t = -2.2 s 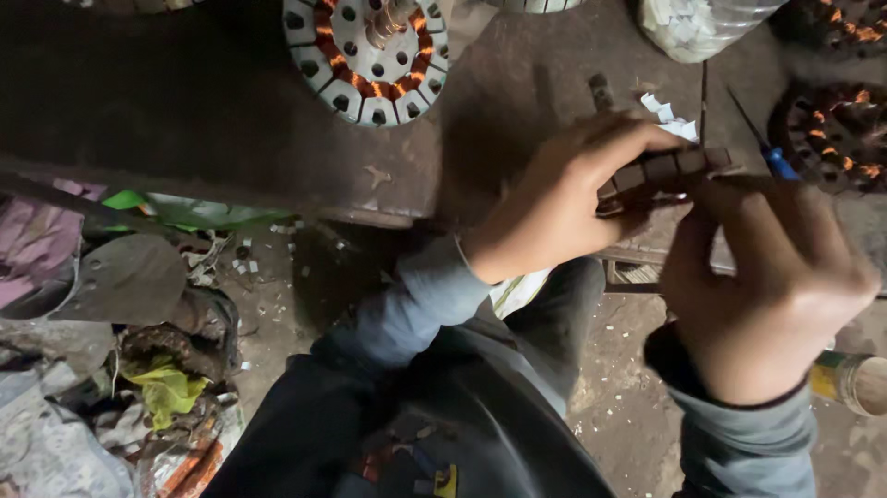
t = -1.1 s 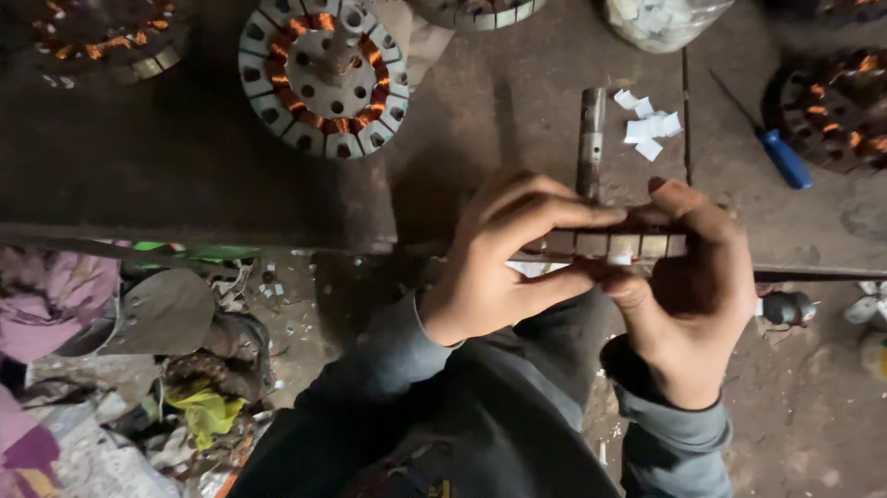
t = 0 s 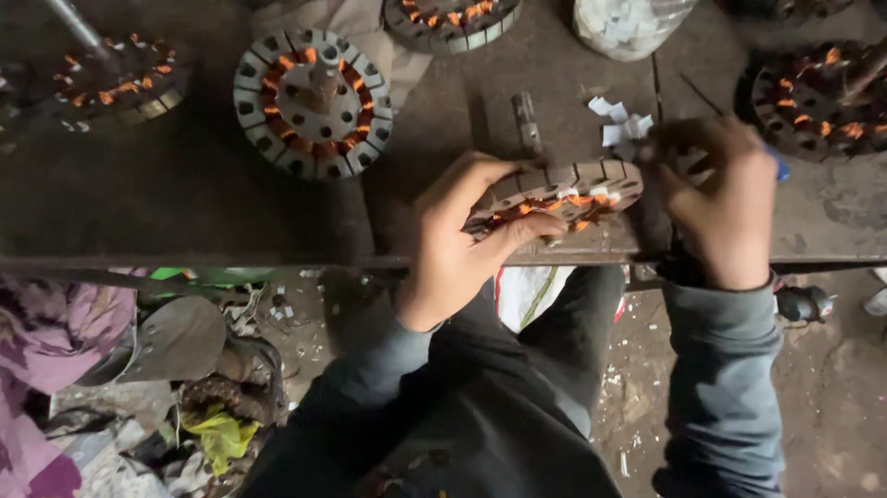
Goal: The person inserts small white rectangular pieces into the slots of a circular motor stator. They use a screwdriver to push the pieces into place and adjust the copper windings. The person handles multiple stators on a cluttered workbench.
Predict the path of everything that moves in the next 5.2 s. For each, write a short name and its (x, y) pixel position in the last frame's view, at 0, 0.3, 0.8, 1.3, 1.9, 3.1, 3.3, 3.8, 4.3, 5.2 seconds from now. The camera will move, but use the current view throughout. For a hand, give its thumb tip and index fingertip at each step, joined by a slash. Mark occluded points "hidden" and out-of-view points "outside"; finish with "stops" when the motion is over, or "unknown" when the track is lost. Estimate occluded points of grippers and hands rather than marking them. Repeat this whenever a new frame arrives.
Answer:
small white insulation piece: (604, 201) (597, 221) (594, 215) (608, 217) hidden hidden hidden hidden hidden hidden
small white insulation piece: hidden hidden (637, 129) (633, 163) (625, 225) (593, 224) (597, 214) hidden hidden hidden
left hand: (556, 217)/(531, 167) (564, 236)/(548, 173) (567, 228)/(546, 167) (575, 234)/(532, 190) (535, 203)/(542, 180) (559, 234)/(569, 219) (551, 229)/(576, 214) (541, 223)/(552, 223) (576, 220)/(572, 168) (564, 226)/(577, 179)
right hand: (651, 158)/(660, 143) (657, 147)/(667, 133) (662, 151)/(656, 111) (712, 186)/(751, 186) (634, 233)/(655, 239) (614, 236)/(615, 240) (624, 245)/(611, 231) (621, 235)/(607, 219) (641, 228)/(615, 212) (647, 252)/(622, 228)

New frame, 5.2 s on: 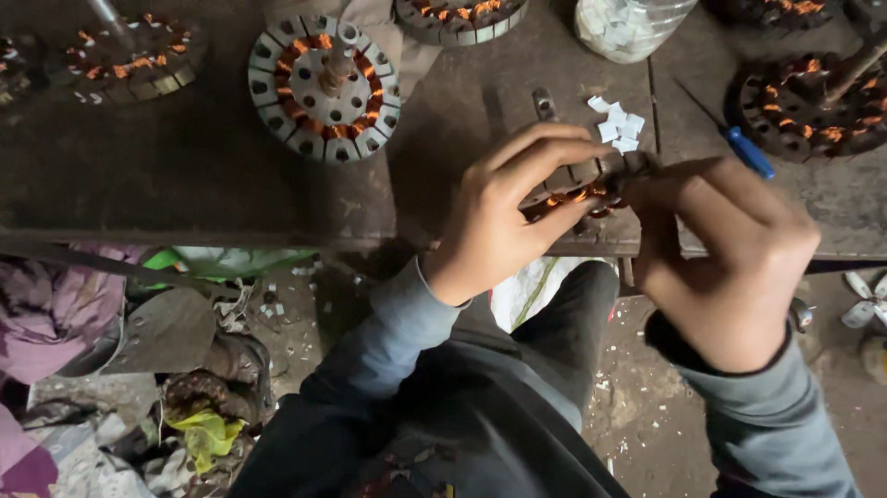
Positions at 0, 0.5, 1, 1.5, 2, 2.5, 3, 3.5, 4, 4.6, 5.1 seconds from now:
copper-wound motor stator with shaft: (579, 188) (567, 187) (576, 201) (583, 227) (580, 205) (564, 163) (577, 163) (582, 193) (578, 187) (559, 107) (562, 114)
small white insulation piece: hidden hidden hidden hidden hidden hidden (735, 126) (608, 97) (606, 97) (591, 176) (584, 164)
left hand: (582, 197)/(597, 147) (573, 202)/(566, 147) (594, 224)/(578, 172) (589, 267)/(584, 215) (585, 234)/(580, 182) (565, 171)/(551, 120) (578, 166)/(560, 131) (590, 272)/(583, 142) (562, 192)/(546, 123) (548, 134)/(566, 105) (544, 138)/(568, 126)
right hand: (665, 216)/(643, 190) (644, 194)/(618, 179) (680, 203)/(695, 204) (623, 260)/(639, 254) (616, 243)/(625, 226) (593, 169)/(585, 132) (736, 138)/(795, 103) (627, 107)/(652, 89) (624, 105)/(650, 84) (609, 183)/(612, 158) (597, 174)/(598, 143)

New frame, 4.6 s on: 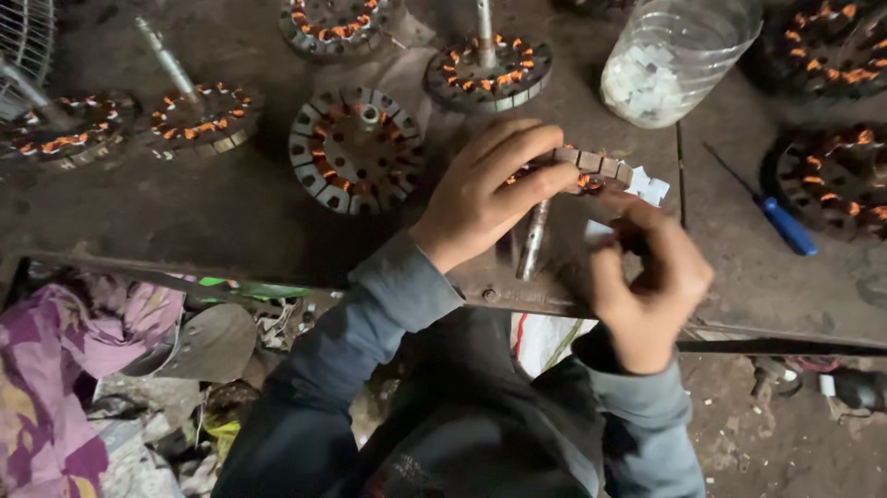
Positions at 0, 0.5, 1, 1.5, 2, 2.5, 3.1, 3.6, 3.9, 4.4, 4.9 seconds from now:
copper-wound motor stator with shaft: (565, 166) (569, 173) (565, 171) (569, 176) (564, 177) (558, 178) (563, 173) (561, 169) (571, 175) (568, 188) (566, 181)
small white insulation piece: (599, 232) (591, 220) (599, 212) (607, 202) (594, 200) (578, 200) hidden hidden hidden (580, 200) (579, 199)
left hand: (556, 189)/(570, 166) (553, 193)/(571, 185) (548, 198)/(568, 185) (583, 202)/(585, 159) (576, 200)/(569, 158) (565, 196)/(568, 158) (561, 181)/(563, 155) (567, 173)/(571, 150) (557, 184)/(589, 160) (557, 206)/(588, 169) (576, 214)/(570, 160)
right hand: (617, 241)/(620, 217) (604, 231)/(605, 202) (599, 233)/(602, 200) (622, 213)/(632, 219) (601, 222)/(610, 213) (589, 220)/(592, 215) (581, 218)/(573, 201) (599, 226)/(573, 197) (579, 201)/(572, 194) (595, 225)/(574, 203) (569, 220)/(632, 150)

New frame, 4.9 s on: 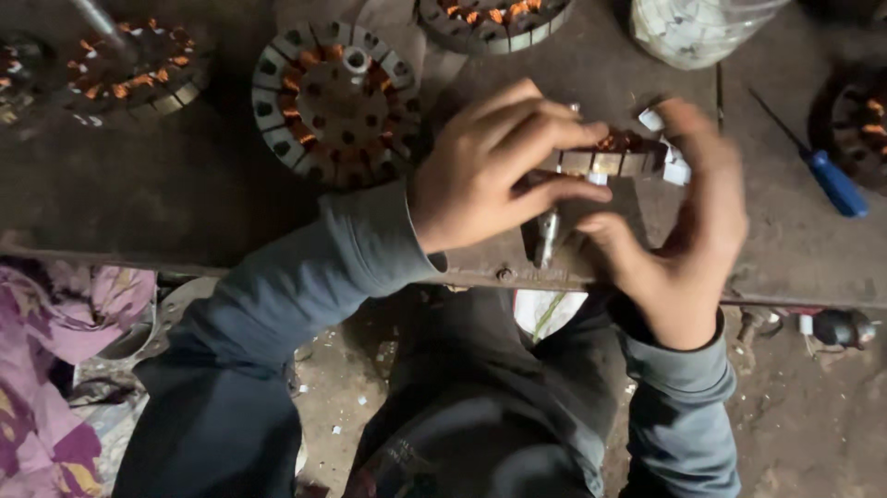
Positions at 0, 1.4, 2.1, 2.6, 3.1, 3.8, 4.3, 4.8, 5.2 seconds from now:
copper-wound motor stator with shaft: (582, 156) (578, 153) (574, 153) (566, 161) (572, 166) (571, 171) (570, 164) (562, 162) (562, 163)
blue-handled screwdriver: (818, 162) (818, 162) (818, 160) (801, 204) (775, 215) (718, 239) (687, 233) (674, 197) (757, 209)
left hand: (592, 194)/(589, 131) (601, 194)/(614, 141) (594, 188)/(596, 136) (590, 197)/(591, 147) (589, 198)/(590, 153) (582, 203)/(588, 157) (572, 191)/(592, 146) (588, 188)/(586, 147) (584, 188)/(582, 147)
right hand: (587, 208)/(670, 122) (832, 225)/(852, 223) (817, 209)/(838, 183) (815, 241)/(831, 238) (882, 303)/outside (799, 308)/(775, 253) (772, 263)/(802, 244) (780, 196)/(797, 180) (848, 223)/(845, 204)

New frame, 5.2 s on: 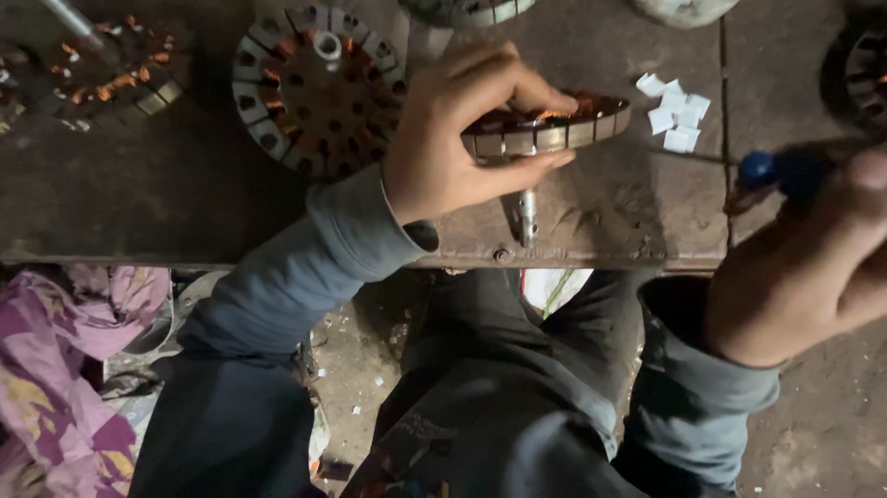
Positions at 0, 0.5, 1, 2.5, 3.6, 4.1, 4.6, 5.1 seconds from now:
blue-handled screwdriver: (755, 169) (773, 146) (786, 129) (760, 84) stops
small white insulation piece: hidden hidden hidden (581, 164) (576, 149) (559, 158) hidden hidden
left hand: (568, 153)/(562, 107) (566, 159)/(563, 99) (564, 153)/(561, 107) (552, 159)/(563, 111) (533, 154)/(555, 105) (553, 184)/(540, 113) (547, 163)/(541, 105) (540, 174)/(550, 107)
right hand: (857, 181)/(856, 159) (620, 223)/(643, 206) (805, 175)/(820, 157) (605, 181)/(611, 171) (579, 181)/(577, 167) (591, 172)/(675, 106) (557, 164)/(637, 93) (747, 175)/(821, 143)

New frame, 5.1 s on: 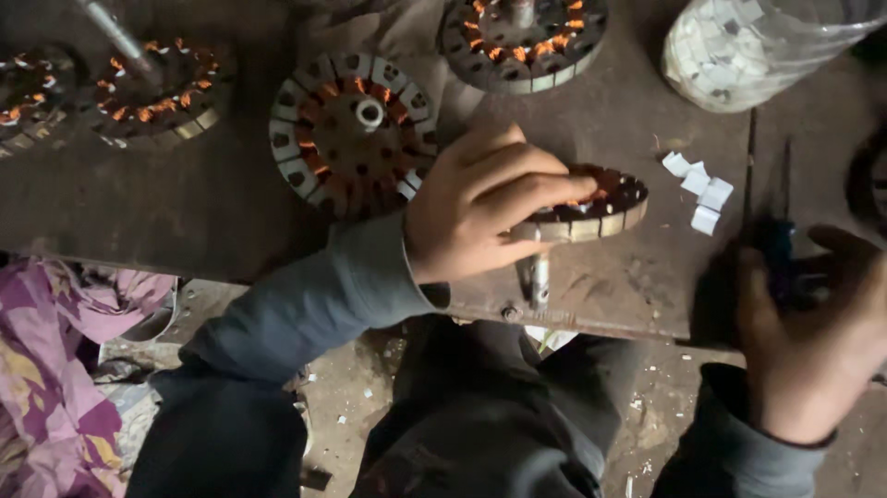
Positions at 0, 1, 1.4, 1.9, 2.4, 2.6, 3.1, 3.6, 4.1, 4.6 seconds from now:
copper-wound motor stator with shaft: (565, 208) (566, 192) (569, 189) (567, 200) (566, 198) (564, 199) (549, 200) stops
blue-handled screwdriver: (783, 231) (759, 235) (702, 260) (727, 237) (793, 255) (700, 248) outside (863, 247) (816, 244) (766, 241)
small white insulation piece: hidden hidden hidden hidden hidden hidden hidden (709, 204) (657, 215) (595, 229)
left hand: (555, 241)/(573, 189) (584, 229)/(591, 175) (586, 220)/(591, 175) (581, 224)/(578, 184) (584, 224)/(578, 184) (583, 232)/(581, 186) (566, 233)/(564, 188) (572, 228)/(574, 183) (576, 233)/(575, 188) (565, 228)/(570, 188)
right hand: (754, 264)/(830, 247) (852, 302)/(850, 263) (752, 271)/(796, 252) (817, 256)/(859, 231) (709, 309)/(745, 299) (624, 299)/(658, 293) (793, 280)/(814, 282) (739, 227)/(727, 195) (755, 230)/(756, 228) (616, 240)/(627, 250)

